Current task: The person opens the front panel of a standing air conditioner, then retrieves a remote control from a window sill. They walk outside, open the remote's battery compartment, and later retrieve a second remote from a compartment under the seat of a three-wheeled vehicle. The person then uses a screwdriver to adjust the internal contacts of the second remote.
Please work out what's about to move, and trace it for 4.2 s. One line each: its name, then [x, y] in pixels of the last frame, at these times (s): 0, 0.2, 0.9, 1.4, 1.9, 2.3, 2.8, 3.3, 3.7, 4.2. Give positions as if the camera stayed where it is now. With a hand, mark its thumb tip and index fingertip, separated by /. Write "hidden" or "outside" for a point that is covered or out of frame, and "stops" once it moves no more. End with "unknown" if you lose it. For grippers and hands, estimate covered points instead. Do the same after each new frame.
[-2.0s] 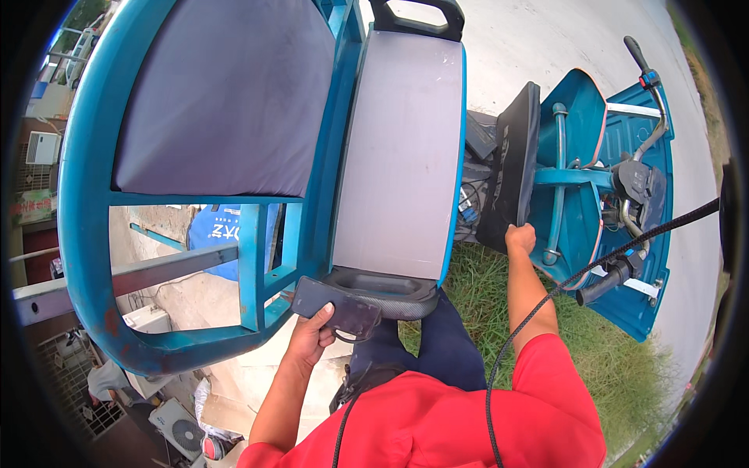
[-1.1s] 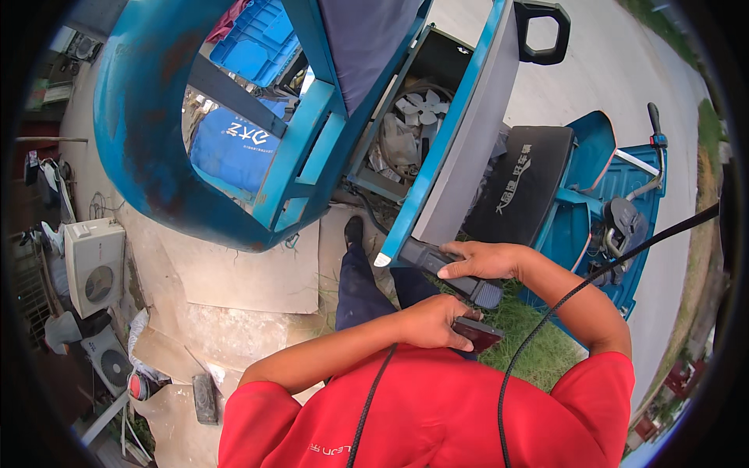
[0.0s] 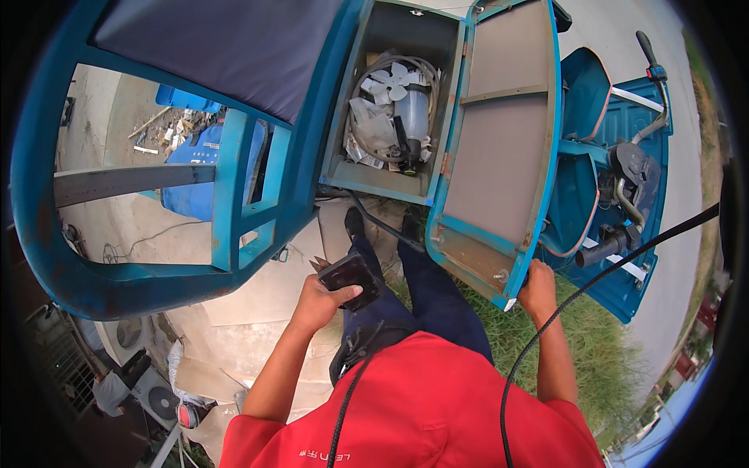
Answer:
black smartphone: [350, 282] [349, 275] [324, 261] [287, 321] [298, 343] [301, 347] [305, 348] [324, 337] [321, 330] [324, 340]
hinged grey and teal seat: [501, 152] [499, 152] [522, 145] stops
clear plastic bag: [372, 124] [372, 124] [372, 124] [357, 151] [373, 115] [376, 97] stops
long pale wrapped packet: hidden hidden hidden hidden [336, 174] [332, 204] [340, 151] [396, 59] [416, 57] [416, 57]
crumpled white paper: hidden hidden hidden hidden hidden [347, 185] [348, 150] [382, 79] [381, 67] [381, 67]
left hand: [360, 288]/[358, 276] [359, 285]/[358, 275] [337, 275]/[330, 269] [307, 299]/[300, 294] [314, 339]/[301, 335] [313, 353]/[302, 349] [322, 353]/[310, 348] [337, 342]/[328, 336] [337, 339]/[328, 328] [342, 347]/[332, 337]
right hand: [520, 278]/[523, 270] [523, 290]/[527, 272] [433, 293]/[438, 275] [360, 181]/[370, 170] [351, 197]/[353, 187] [347, 226]/[353, 216] [354, 182]/[363, 173] [390, 110]/[429, 96] [367, 179]/[369, 176] [372, 192]/[374, 185]

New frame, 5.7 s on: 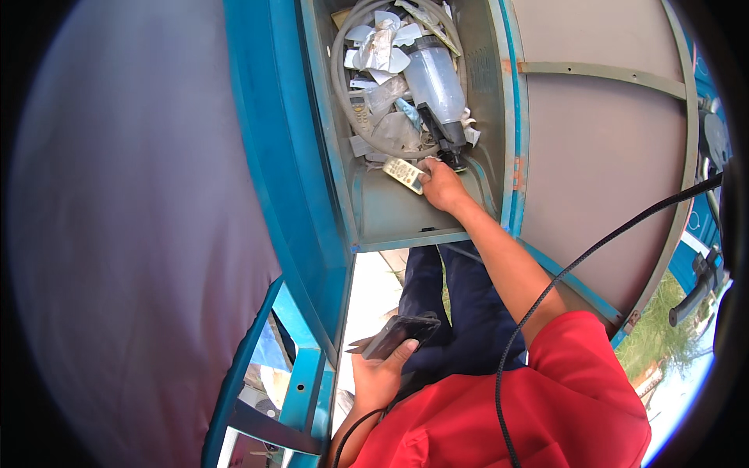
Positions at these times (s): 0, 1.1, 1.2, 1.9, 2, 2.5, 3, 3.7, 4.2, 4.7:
black smartphone: [401, 335] [380, 332] [379, 333] [358, 336] [358, 335] [364, 337] [371, 352] [366, 375] [372, 374] [374, 362]
long pale wrapped packet: [428, 26] [428, 26] [428, 26] [428, 26] [428, 26] [428, 26] [428, 26] [410, 17] [403, 78] [421, 73]
small off-white remote control: [405, 174] [360, 171] [360, 171] hidden hidden hidden hidden hidden hidden hidden
translucent pump spray bottle: [435, 87] [430, 82] [431, 84] [351, 84] [351, 91] [354, 97] [362, 102] stops
white fan blade: [379, 51] [379, 51] [379, 51] [339, 16] stops
white remote control with yellow button: hidden hidden hidden hidden hidden hidden hidden hidden [427, 43] [420, 60]
left hand: [416, 339]/[410, 328] [393, 339]/[381, 322] [392, 339]/[381, 323] [370, 337]/[353, 327] [370, 337]/[353, 328] [376, 343]/[361, 331] [384, 353]/[371, 343] [380, 372]/[370, 360] [380, 383]/[368, 371] [385, 371]/[374, 359]
right hand: [423, 177]/[422, 170] [422, 152]/[454, 126] [419, 153]/[454, 125] [340, 172]/[371, 147] [338, 181]/[367, 154] [368, 179]/[370, 149] [426, 89]/[444, 70] [415, 68]/[426, 49] [423, 68]/[430, 68] [440, 67]/[432, 64]

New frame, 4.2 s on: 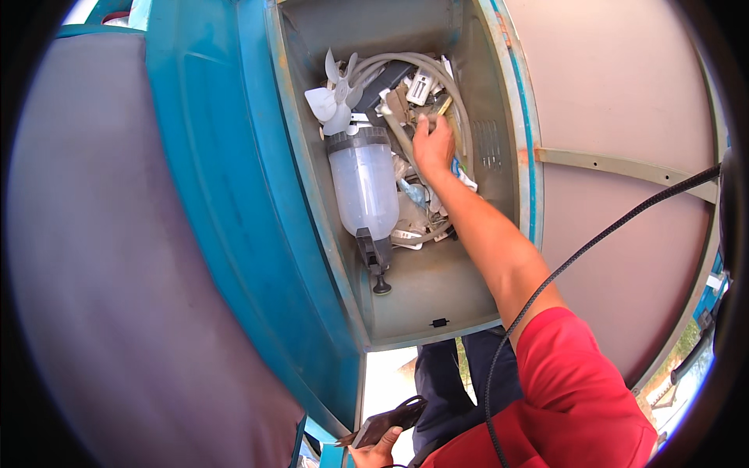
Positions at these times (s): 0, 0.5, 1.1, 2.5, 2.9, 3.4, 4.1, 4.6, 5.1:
black smartphone: [389, 422] [391, 411] [392, 397] [478, 379] [558, 410] [499, 463] [284, 284] [227, 302] [341, 272]
long pale wrapped packet: [401, 138] [419, 131] [419, 131] [419, 131] [419, 131] [419, 131] hidden hidden hidden
white remote control with yellow button: [421, 87] [415, 106] [395, 134] [444, 173] [494, 191] [548, 242] [449, 295] [445, 331] [436, 309]
left hand: [398, 430]/[384, 419] [401, 419]/[390, 408] [400, 399]/[391, 389] [445, 340]/[433, 333] [487, 339]/[475, 315] [470, 385]/[461, 366] [303, 232]/[305, 236] [258, 210]/[272, 205] [372, 199]/[345, 196]
right hand: [420, 114]/[426, 113] [436, 113]/[428, 109] [432, 147]/[416, 141] [481, 193]/[465, 175] [531, 213]/[514, 198] [573, 227]/[561, 229] [475, 301]/[476, 288] [460, 324]/[462, 313] [456, 303]/[455, 292]

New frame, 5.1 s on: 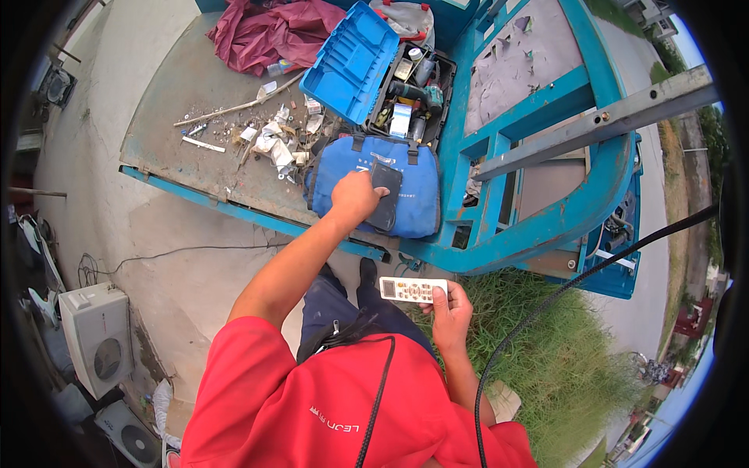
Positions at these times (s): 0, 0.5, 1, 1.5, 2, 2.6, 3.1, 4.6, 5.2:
black smartphone: [383, 195] [402, 204] [402, 204] [402, 204] [402, 204] [402, 204] [426, 198] hidden [402, 178]
white remote control with yellow button: [413, 290] [349, 238] [355, 253] [346, 246] [345, 244] [318, 299] [285, 326] [297, 287] [298, 259]
small purple battery: hidden [356, 251] [374, 241] [391, 232] [374, 244] [344, 298] [310, 328] hidden hidden
left hand: [385, 193]/[363, 186] [334, 208]/[371, 216] [335, 231]/[365, 241] [329, 225]/[354, 229] [323, 227]/[351, 233] [304, 279]/[332, 285] [267, 313]/[288, 321] [279, 286]/[292, 264] [276, 246]/[283, 235]
right hand: [434, 284]/[431, 281] [384, 281]/[377, 263] [382, 251]/[384, 243] [391, 244]/[387, 228] [384, 251]/[388, 247] [359, 285]/[359, 279] [421, 207]/[459, 187] [360, 171]/[362, 172] [302, 254]/[307, 252]

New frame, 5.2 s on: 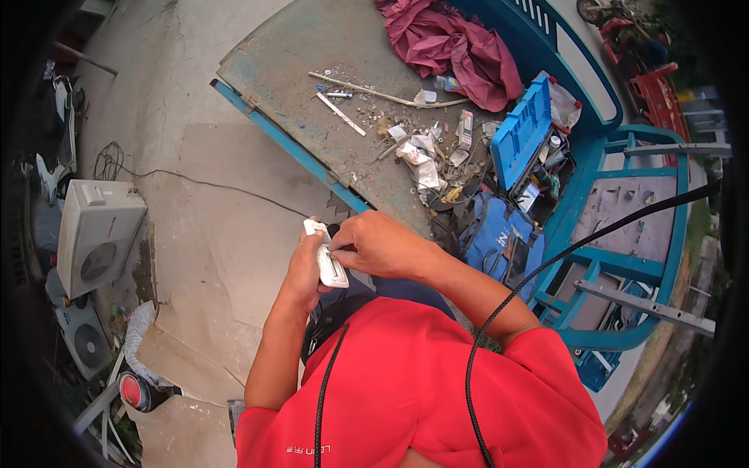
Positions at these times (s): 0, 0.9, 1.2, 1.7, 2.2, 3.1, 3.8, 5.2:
white remote control with yellow button: [325, 254] [288, 254] [280, 248] [288, 253] [316, 273] [312, 299] [238, 300] [319, 245]
bent grey cable piece: hidden hidden hidden hidden hidden hidden [388, 187] [415, 244]
left hand: [311, 235]/[318, 223] [298, 234]/[309, 239] [290, 231]/[302, 237] [297, 237]/[308, 241] [320, 251]/[335, 255] [312, 279]/[327, 275] [235, 274]/[251, 268] [305, 222]/[325, 220]
right hand: [339, 258]/[343, 256] [308, 266]/[312, 265] [300, 264]/[306, 262] [308, 268]/[313, 265] [327, 284]/[330, 277] [324, 309]/[329, 301] [364, 201]/[374, 207] [351, 253]/[352, 247]

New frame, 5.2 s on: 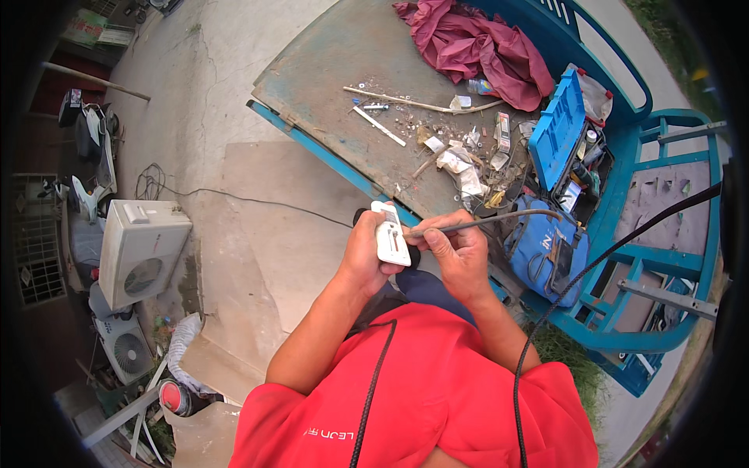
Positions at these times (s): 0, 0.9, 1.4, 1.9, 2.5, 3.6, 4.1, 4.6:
white remote control with yellow button: [390, 233] [397, 223] [399, 226] [396, 222] [402, 223] [402, 227] [402, 226] [409, 223]
bent grey cable piece: [486, 219] [489, 213] [473, 207] [487, 206] [487, 208] [486, 199] [487, 196] [492, 199]
left hand: [377, 210]/[395, 208] [391, 202]/[401, 210] [390, 201]/[399, 210] [393, 202]/[404, 212] [396, 204]/[406, 213] [396, 207]/[409, 215] [398, 204]/[410, 211] [402, 200]/[413, 210]
right hand: [428, 231]/[427, 227] [417, 229]/[421, 220] [411, 232]/[414, 226] [417, 221]/[421, 215] [421, 221]/[425, 216] stops

